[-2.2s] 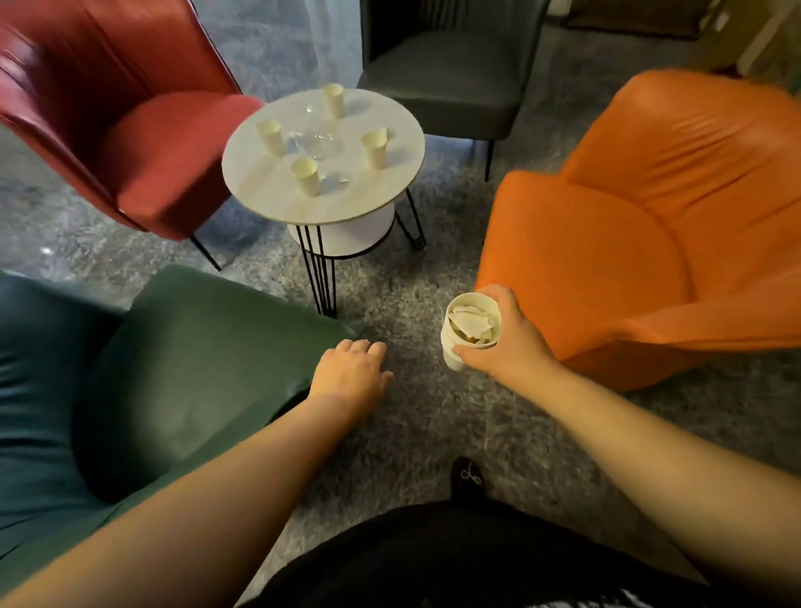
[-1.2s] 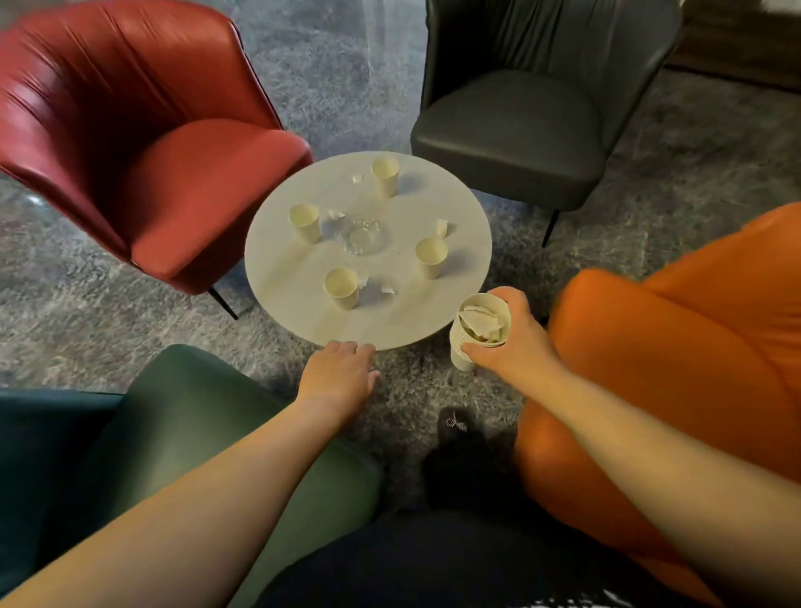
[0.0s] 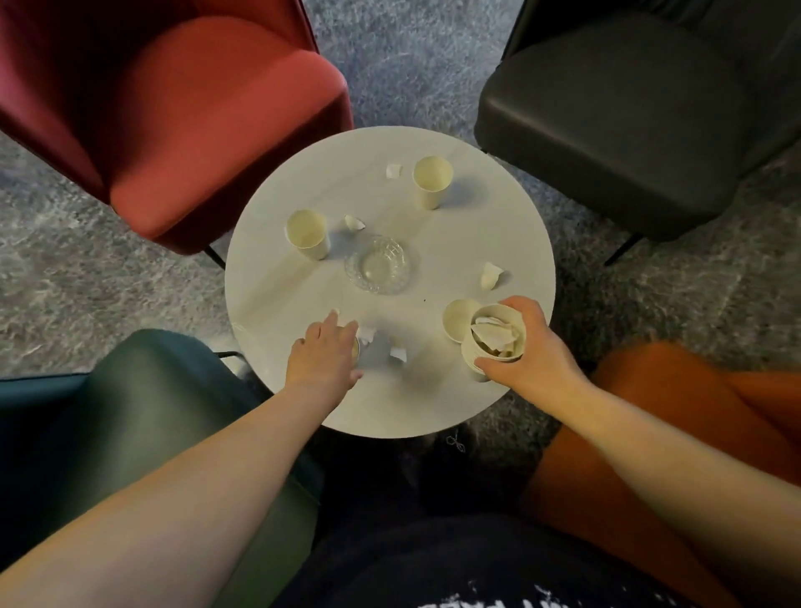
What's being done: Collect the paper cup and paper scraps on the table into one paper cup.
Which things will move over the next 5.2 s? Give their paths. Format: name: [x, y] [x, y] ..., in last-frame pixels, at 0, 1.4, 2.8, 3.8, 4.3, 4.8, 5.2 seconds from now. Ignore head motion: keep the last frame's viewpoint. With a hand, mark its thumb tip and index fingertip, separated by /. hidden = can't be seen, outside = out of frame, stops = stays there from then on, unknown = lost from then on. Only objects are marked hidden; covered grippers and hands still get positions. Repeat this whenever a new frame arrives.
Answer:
stack of paper cups with scraps: [494, 337] [466, 287] [510, 279] [516, 231] [459, 239] [455, 249] [456, 248]
empty paper cup: [354, 350] [320, 249] [426, 146] [446, 265] hidden hidden hidden
left hand: [359, 366]/[351, 317] [324, 266]/[322, 221] [441, 161]/[410, 106] [442, 293]/[449, 228] [352, 312]/[352, 306] [368, 344]/[368, 325] [368, 342]/[365, 335]
right hand: [474, 362]/[495, 307] [441, 301]/[475, 262] [485, 292]/[512, 258] [490, 249]/[535, 200] [435, 258]/[471, 213] [434, 270]/[465, 224] [434, 268]/[465, 223]

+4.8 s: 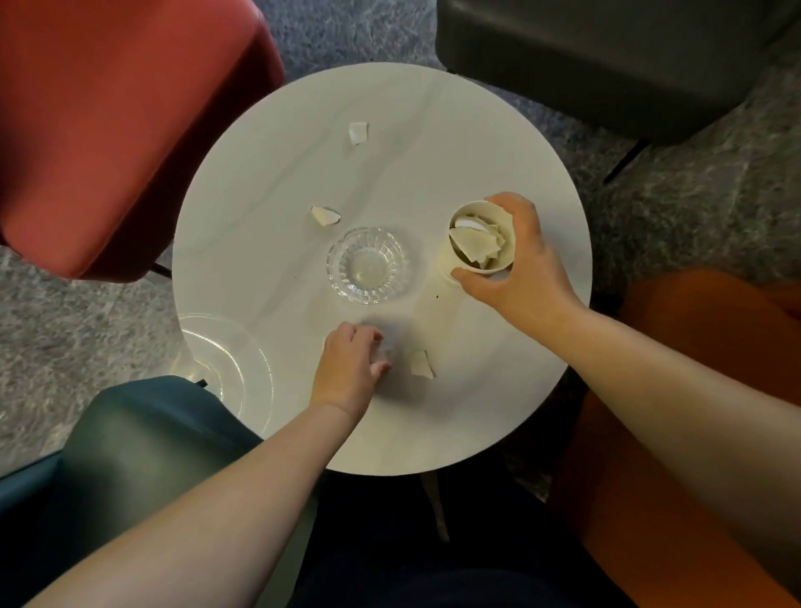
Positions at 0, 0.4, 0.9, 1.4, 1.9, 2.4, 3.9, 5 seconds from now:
stack of paper cups with scraps: [479, 239] [480, 238] [476, 241] [493, 243] [490, 244] [459, 251] [455, 249] [475, 264]
white paper scrap: [376, 357] [377, 358] [402, 298] [496, 211] hidden hidden hidden hidden
left hand: [381, 364]/[376, 341] [381, 362]/[376, 354] [394, 277]/[383, 279] [477, 221]/[483, 215] [484, 237]/[502, 220] [311, 329]/[311, 314] [351, 358]/[343, 341] [459, 233]/[459, 213]
right hand: [455, 273]/[487, 201] [455, 271]/[487, 199] [456, 272]/[485, 196] [456, 272]/[484, 199] [457, 273]/[484, 198] [437, 289]/[461, 213] [434, 287]/[457, 210] [444, 297]/[465, 223]

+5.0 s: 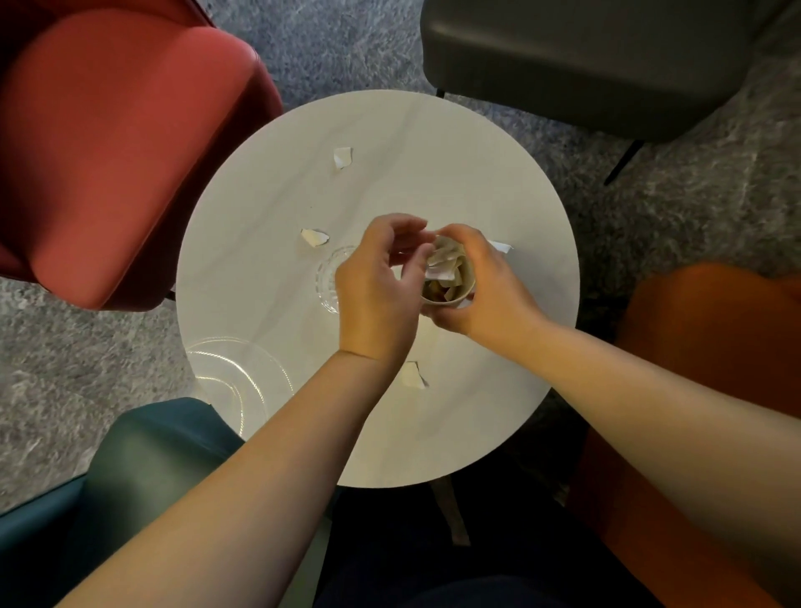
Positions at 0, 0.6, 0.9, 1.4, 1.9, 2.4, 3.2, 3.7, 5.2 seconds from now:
stack of paper cups with scraps: [447, 273] [481, 280] [483, 282] [486, 284] [493, 289] [558, 275] [517, 231] [472, 210] [442, 179]
white paper scrap: [414, 375] [413, 367] [412, 363] [482, 258] hidden hidden hidden hidden hidden
white paper scrap: [499, 247] [499, 247] [499, 247] [499, 247] [499, 247] [499, 249] [479, 181] hidden hidden
white paper scrap: [314, 237] [314, 237] [314, 237] [314, 237] [314, 237] [314, 237] [314, 237] [314, 237] [363, 137]
left hand: [423, 245]/[419, 226] [415, 386]/[408, 353] [412, 363]/[411, 365] [470, 259]/[477, 250] [455, 236]/[471, 232] [493, 255]/[497, 231] [473, 180]/[461, 187] [463, 228]/[466, 221] [354, 146]/[352, 141]
right hand: [419, 307]/[434, 235] [458, 317]/[477, 243] [461, 317]/[482, 245] [455, 315]/[482, 243] [465, 317]/[502, 247] [530, 306]/[567, 238] [495, 270]/[507, 194] [450, 249]/[452, 177] [417, 209]/[444, 141]

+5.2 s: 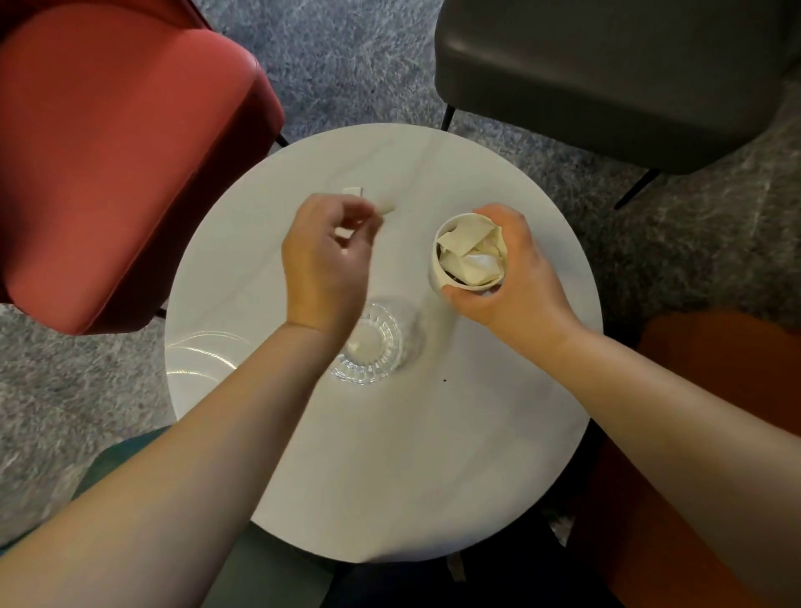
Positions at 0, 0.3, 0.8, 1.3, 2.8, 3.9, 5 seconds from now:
stack of paper cups with scraps: [469, 255] [482, 257] [469, 252] [468, 250] [504, 280] [496, 283] [582, 239]
white paper scrap: [383, 208] [496, 239] hidden hidden hidden hidden hidden
white paper scrap: [353, 192] [353, 192] [348, 198] [357, 220] [503, 257] hidden hidden
left hand: [372, 216]/[370, 211] [472, 243]/[480, 233] [346, 206]/[337, 190] [357, 226]/[353, 223] [486, 262]/[504, 236] [443, 261]/[450, 234] [380, 312]/[354, 270]
right hand: [439, 286]/[474, 213] [444, 289]/[474, 211] [447, 289]/[472, 210] [448, 290]/[470, 209] [470, 317]/[502, 235] [467, 325]/[506, 236] [544, 308]/[607, 166]

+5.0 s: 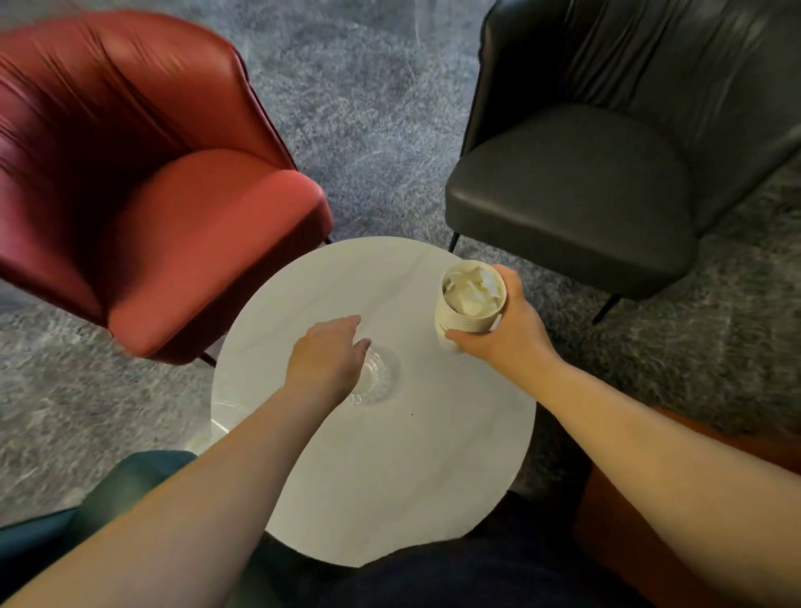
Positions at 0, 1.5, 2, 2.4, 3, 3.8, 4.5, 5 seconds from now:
stack of paper cups with scraps: [471, 300] [538, 163] [580, 33] [555, 1] outside outside outside outside
left hand: [365, 335]/[356, 312] [448, 262]/[425, 259] [496, 142]/[472, 146] [478, 113]/[453, 117] [415, 63]/[395, 68] [289, 10]/[280, 10] outside outside
right hand: [449, 333]/[484, 266] [530, 196]/[533, 134] [576, 67]/[577, 8] [554, 32]/outside outside outside outside outside

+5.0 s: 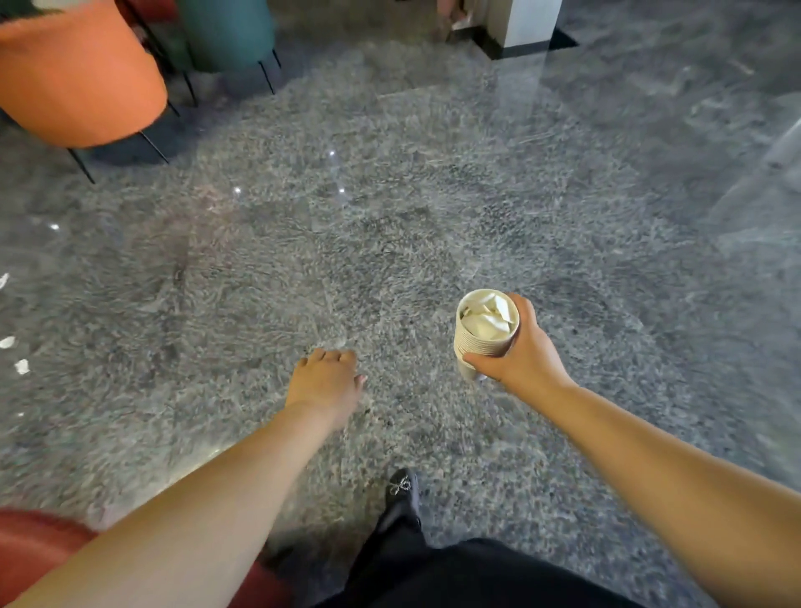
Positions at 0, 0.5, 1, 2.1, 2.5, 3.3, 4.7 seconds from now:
stack of paper cups with scraps: [486, 327] [458, 164] [450, 53] outside outside outside outside
left hand: [362, 372]/[349, 353] [379, 212]/[373, 206] [383, 110]/[377, 110] [379, 0]/[375, 4] outside outside outside
right hand: [464, 355]/[496, 301] [443, 181]/[466, 146] [438, 67]/[454, 38] outside outside outside outside

